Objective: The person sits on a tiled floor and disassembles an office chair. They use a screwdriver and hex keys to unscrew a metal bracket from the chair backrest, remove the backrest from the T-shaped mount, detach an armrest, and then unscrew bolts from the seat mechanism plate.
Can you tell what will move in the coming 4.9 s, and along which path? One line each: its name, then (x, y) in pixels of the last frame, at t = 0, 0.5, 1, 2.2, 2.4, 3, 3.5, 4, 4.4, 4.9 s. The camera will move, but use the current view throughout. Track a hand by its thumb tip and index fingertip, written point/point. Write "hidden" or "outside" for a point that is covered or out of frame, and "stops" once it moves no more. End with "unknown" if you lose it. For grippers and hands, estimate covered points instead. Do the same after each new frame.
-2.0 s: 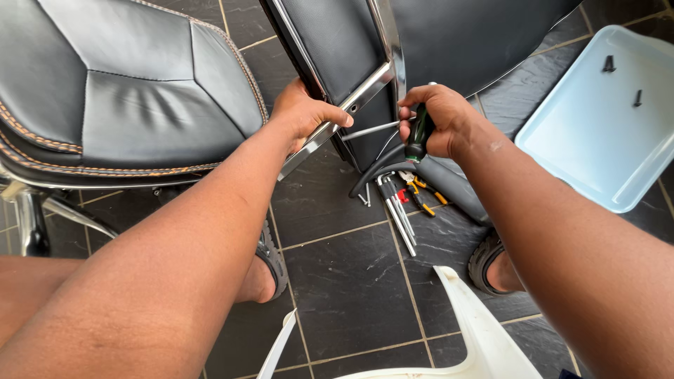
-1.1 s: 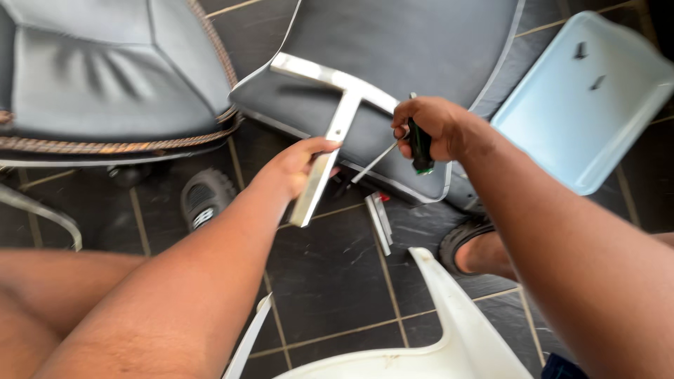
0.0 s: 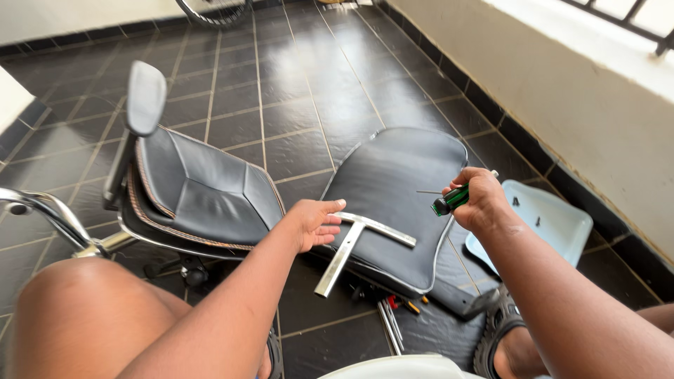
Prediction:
green and black screwdriver handle: (457, 197) (433, 198) (415, 191) (365, 205) (364, 204) (364, 210) (367, 213) (374, 193) (372, 203) (379, 199)
long metal hex key: (432, 192) (410, 192) (400, 184) (425, 211) (430, 202) (427, 217) (425, 214) (405, 209) (394, 207) (400, 207)
left hand: (341, 204)/(336, 212) (412, 206)/(398, 203) (413, 206)/(409, 208) (364, 219)/(356, 210) (367, 221)/(356, 214) (367, 224)/(355, 218) (370, 226)/(357, 218) (386, 204)/(380, 208) (388, 210)/(385, 217) (386, 217)/(381, 217)
right hand: (456, 178)/(462, 178) (432, 177)/(436, 177) (415, 181)/(413, 178) (426, 224)/(428, 219) (439, 209)/(438, 211) (436, 216)/(437, 218) (431, 207)/(428, 208) (422, 196)/(424, 200) (404, 183)/(408, 187) (407, 190)/(419, 180)

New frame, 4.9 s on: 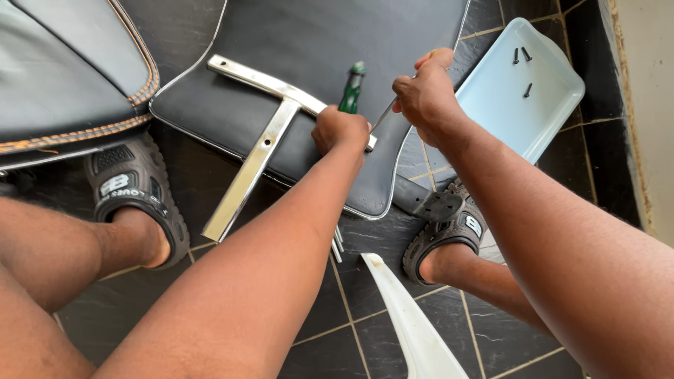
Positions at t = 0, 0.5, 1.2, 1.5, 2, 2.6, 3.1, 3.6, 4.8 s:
green and black screwdriver handle: (351, 94) (380, 91) (370, 88) (366, 86) (385, 84) (381, 72) (438, 61) (418, 151) (403, 151)
long metal hex key: (383, 114) (398, 117) (401, 115) (400, 114) (398, 122) (399, 92) (405, 93) (392, 119) hidden
left hand: (360, 125)/(353, 122) (386, 127)/(379, 123) (385, 123)/(379, 118) (387, 117)/(379, 111) (395, 118)/(397, 98) (397, 109)/(396, 96) (409, 123)/(403, 90) (403, 93)/(403, 112) (417, 102)/(423, 115)
right hand: (399, 87)/(420, 67) (437, 94)/(424, 80) (434, 71)/(422, 66) (434, 68)/(434, 56) (411, 102)/(400, 113) (401, 58)/(403, 77) (479, 34)/(456, 53) (421, 126)/(414, 126) (396, 134)/(392, 141)

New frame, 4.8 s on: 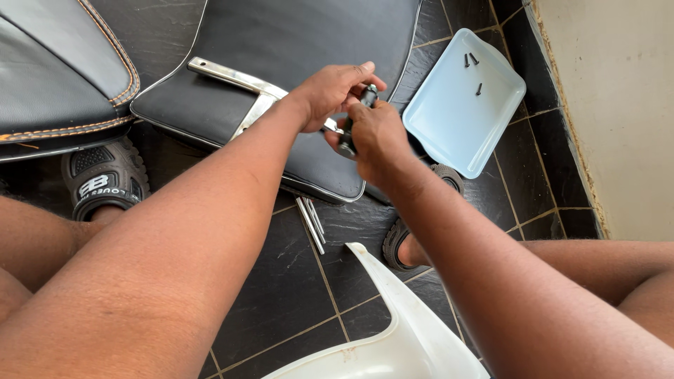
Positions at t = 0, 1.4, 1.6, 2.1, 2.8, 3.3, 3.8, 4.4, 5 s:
green and black screwdriver handle: (358, 118) (309, 56) (344, 98) (374, 113) (421, 137) (432, 123) (422, 78) (385, 92) (350, 105)
long metal hex key: hidden (355, 124) (359, 124) (368, 123) (379, 123) (386, 113) (382, 104) hidden hidden
left hand: (373, 71)/(380, 87) (299, 132)/(305, 98) (290, 113)/(298, 90) (277, 107)/(300, 86) (281, 109)/(299, 92) (277, 110)/(305, 90) (296, 97)/(306, 77) (300, 115)/(315, 90) (328, 89)/(312, 101)
right hand: (350, 100)/(347, 108) (321, 77)/(311, 55) (303, 100)/(321, 92) (324, 143)/(323, 131) (422, 171)/(427, 141) (428, 164)/(436, 140) (418, 95)/(423, 68) (326, 117)/(308, 105) (348, 87)/(359, 92)

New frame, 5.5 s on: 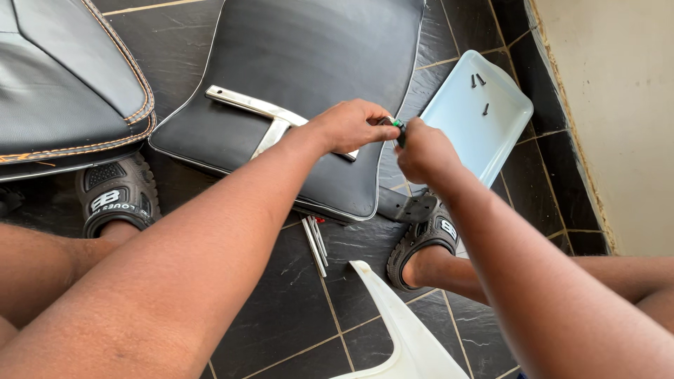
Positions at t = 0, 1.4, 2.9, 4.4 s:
green and black screwdriver handle: (397, 128) (340, 60) hidden (391, 78)
left hand: (395, 136)/(391, 128) (392, 157)/(391, 109) (382, 100)/(378, 111) (375, 108)/(384, 96)
right hand: (405, 150)/(411, 137) (353, 76)/(341, 54) (341, 183)/(330, 176) (400, 41)/(402, 53)

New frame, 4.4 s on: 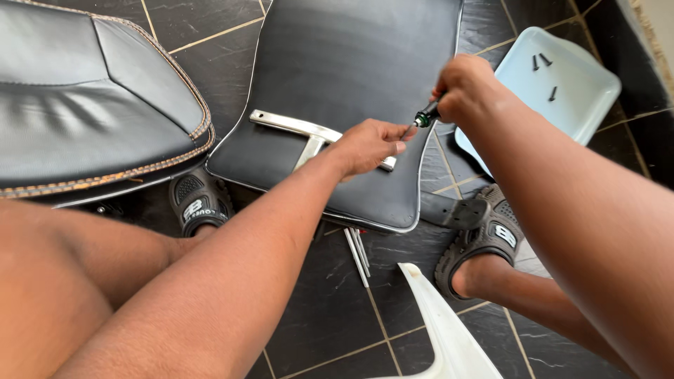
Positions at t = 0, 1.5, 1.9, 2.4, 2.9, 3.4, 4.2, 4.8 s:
green and black screwdriver handle: (429, 113) (432, 158) (436, 119) (398, 146) (408, 196) (406, 151) (418, 201) hidden
long metal hex key: (408, 132) (404, 139) (405, 138) (397, 156) (388, 173) (395, 187) stops
left hand: (413, 143)/(422, 131) (393, 152)/(391, 151) (405, 150)/(401, 159) (400, 155)/(403, 153) (388, 182)/(381, 188) (389, 192)/(388, 198) (392, 190)/(385, 196) (395, 191)/(391, 192)
right hand: (436, 79)/(439, 89) (450, 151)/(462, 168) (442, 69)/(447, 94) (319, 127)/(331, 124) (407, 216)/(421, 198) (400, 99)/(404, 114) (431, 224)/(448, 193) (327, 126)/(331, 119)

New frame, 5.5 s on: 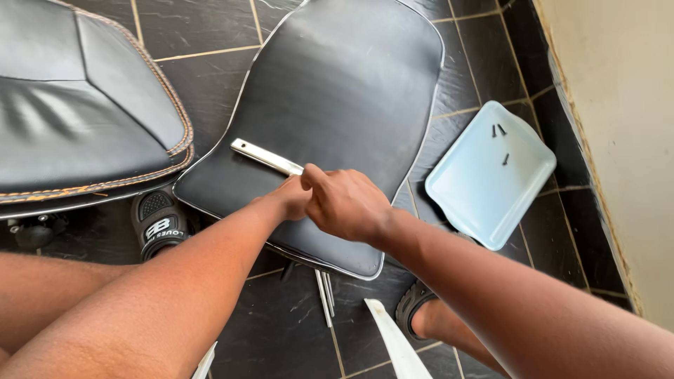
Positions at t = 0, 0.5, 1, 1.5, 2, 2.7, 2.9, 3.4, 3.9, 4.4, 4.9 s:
chrome T-shaped bracket: (292, 171) (292, 171) (292, 171) (292, 171) (292, 171) (303, 163) (303, 172) (300, 165) (297, 177) (300, 170) (301, 163)
green and black screwdriver handle: hidden hidden (366, 206) (419, 187) (417, 120) (364, 164) (357, 146) (352, 160) (361, 135) (383, 87) (355, 89)
long metal hex key: hidden hidden hidden (376, 178) (386, 176) (386, 178) (382, 181) (374, 178) (374, 157) (392, 140) (372, 131)
left hand: (328, 196)/(327, 192) (367, 164)/(363, 180) (384, 191)/(385, 189) (386, 182)/(384, 179) (355, 155)/(351, 146) (305, 181)/(288, 166) (303, 187)/(279, 165) (308, 191)/(291, 171) (316, 194)/(278, 175) (313, 186)/(293, 178) (370, 81)/(382, 102)
right hand: (315, 190)/(311, 180) (321, 227)/(318, 228) (336, 263)/(341, 261) (389, 237)/(383, 215) (397, 151)/(395, 161) (401, 164)/(397, 164) (394, 163)/(392, 157) (366, 174)/(376, 157) (377, 145)/(381, 134) (389, 118)/(402, 122) (375, 115)/(368, 114)

